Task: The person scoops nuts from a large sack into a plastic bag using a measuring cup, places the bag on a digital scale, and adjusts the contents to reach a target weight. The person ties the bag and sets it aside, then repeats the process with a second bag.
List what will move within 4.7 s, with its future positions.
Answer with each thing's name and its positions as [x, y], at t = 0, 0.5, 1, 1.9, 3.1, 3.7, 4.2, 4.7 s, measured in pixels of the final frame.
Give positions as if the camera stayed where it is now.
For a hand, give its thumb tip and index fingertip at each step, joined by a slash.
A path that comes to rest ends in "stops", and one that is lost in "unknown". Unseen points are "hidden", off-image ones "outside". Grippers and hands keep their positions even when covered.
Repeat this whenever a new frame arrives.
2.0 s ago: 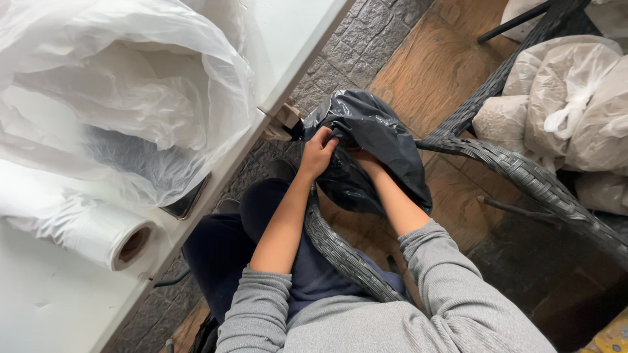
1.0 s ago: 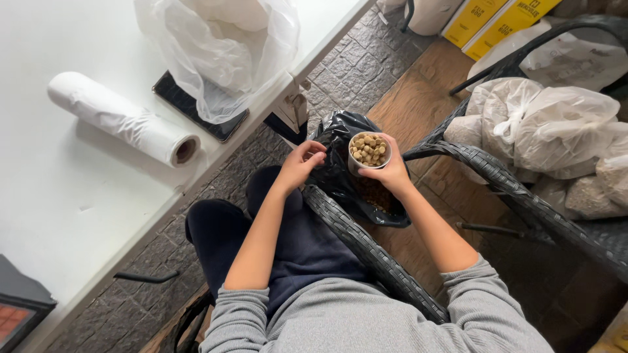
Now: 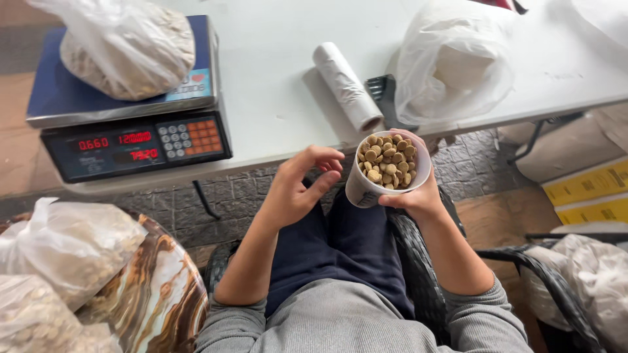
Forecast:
clear plastic measuring cup: [386, 169] [252, 104] [105, 14] [147, 10] outside outside outside outside
translucent plastic bag of nuts: [128, 47] [128, 47] [62, 24] [79, 37] [70, 26] [76, 27] [61, 18] [53, 16]
left hand: [340, 175]/[341, 154] [40, 8]/[10, 5] [81, 7]/outside [75, 80]/outside [75, 55]/[76, 28] [47, 48]/[31, 28] [44, 36]/[38, 32] [12, 14]/[12, 10]
right hand: [374, 210]/[397, 131] [252, 134]/[248, 58] [107, 33]/outside [138, 36]/outside [153, 12]/outside [126, 0]/outside [153, 10]/outside [151, 7]/outside

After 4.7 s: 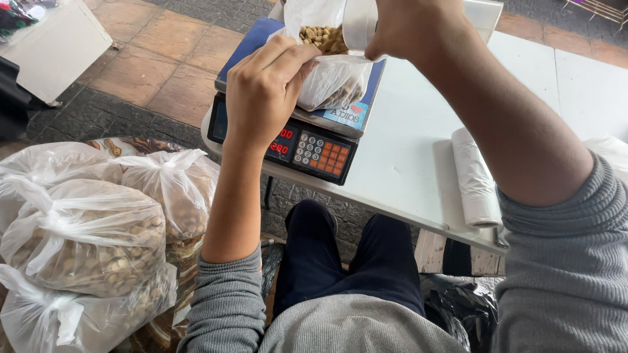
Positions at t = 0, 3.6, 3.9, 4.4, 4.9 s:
clear plastic measuring cup: [365, 24] hidden [430, 101] [558, 201] outside
left hand: [313, 54]/[315, 52] [303, 76]/[279, 29] [337, 129]/[326, 81] [459, 215]/[470, 189] [602, 338]/outside

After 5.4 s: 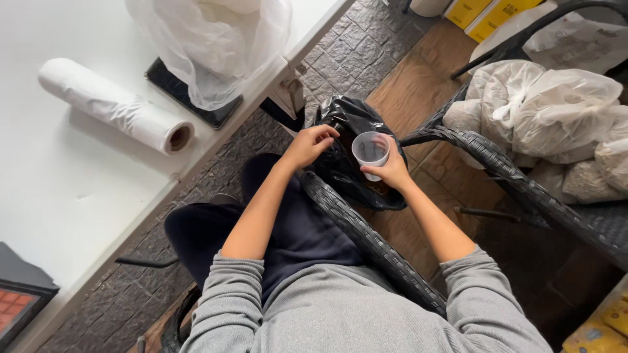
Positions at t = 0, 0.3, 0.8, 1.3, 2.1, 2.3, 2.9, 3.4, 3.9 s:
clear plastic measuring cup: [371, 153] [367, 165] [370, 159] [392, 172] hidden hidden [360, 145] [351, 134] [248, 179]
black plastic sack: [355, 147] [355, 147] [364, 132] [363, 126] [361, 117] [362, 119] [358, 128] [350, 146] [350, 146]
left hand: [333, 138]/[339, 132] [338, 148]/[348, 137] [339, 141]/[335, 141] [349, 134]/[349, 135] [356, 127]/[354, 131] [355, 126]/[355, 128] [340, 139]/[342, 134] [326, 145]/[330, 121] [265, 219]/[220, 153]
right hand: [357, 166]/[377, 132] [355, 170]/[371, 145] [358, 162]/[381, 159] [360, 157]/[374, 150] [346, 139]/[358, 132] [344, 139]/[357, 130] [350, 154]/[371, 128] [340, 155]/[366, 108] [250, 221]/[254, 135]

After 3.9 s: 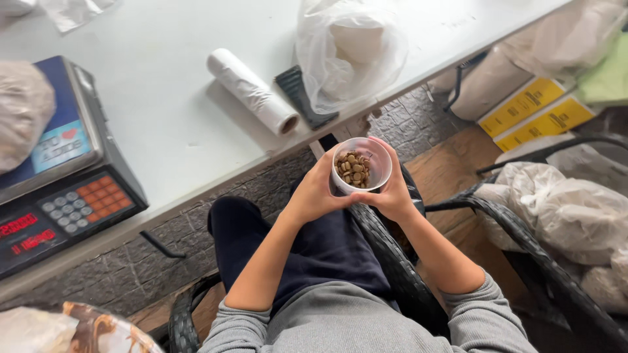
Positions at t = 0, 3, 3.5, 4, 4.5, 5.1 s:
clear plastic measuring cup: [360, 167] outside outside [124, 103] [119, 114] [119, 131]
translucent plastic bag of nuts: [22, 110] [22, 110] [22, 110] [22, 110] [22, 110] outside
left hand: [365, 200]/[347, 141] outside outside [91, 137]/[55, 96] [94, 145]/[48, 106] outside
right hand: [348, 201]/[374, 137] outside outside [123, 139]/[127, 67] [134, 138]/[136, 57] outside

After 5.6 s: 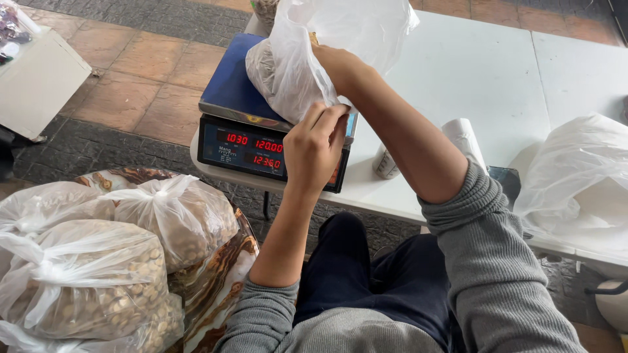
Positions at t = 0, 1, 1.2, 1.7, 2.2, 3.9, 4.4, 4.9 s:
translucent plastic bag of nuts: [299, 64] [299, 71] [303, 70] [314, 74] [314, 74] [325, 72] [306, 44] [307, 118]
handful of nuts: hidden [325, 31] [351, 35] [443, 69] [432, 100] hidden hidden hidden
left hand: [344, 114]/[346, 108] [340, 120]/[343, 98] [350, 122]/[347, 96] [385, 140]/[376, 108] [416, 161]/[419, 136] [285, 61]/[310, 54] outside/[222, 29] outside/[133, 64]
right hand: [309, 67]/[295, 58] [312, 33]/[330, 43] [336, 35]/[355, 50] [429, 67]/[434, 82] [423, 98]/[430, 107] [373, 71]/[395, 49] unknown

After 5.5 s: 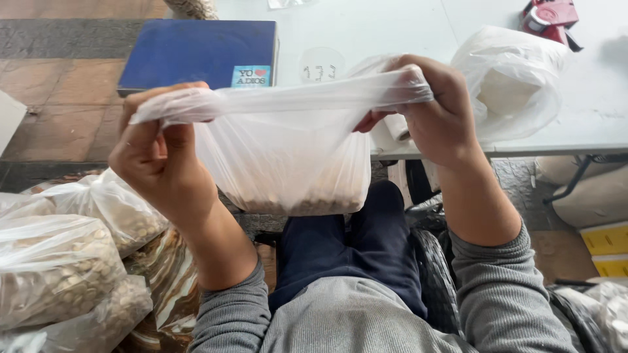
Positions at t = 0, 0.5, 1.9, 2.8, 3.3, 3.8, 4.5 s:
translucent plastic bag of nuts: [292, 155] [373, 206] [364, 232] [365, 229] [367, 235] [367, 245] [360, 246]
left hand: [184, 98]/[195, 93] [317, 179]/[322, 187] [358, 234]/[368, 231] [333, 209]/[342, 204] [328, 209]/[352, 193] [344, 208]/[367, 214] [362, 212]/[365, 222]
right hand: [399, 77]/[374, 101] [449, 188]/[439, 205] [368, 241]/[378, 228] [402, 201]/[394, 202] [414, 204]/[407, 214] [382, 207]/[371, 216] [374, 222]/[362, 220]

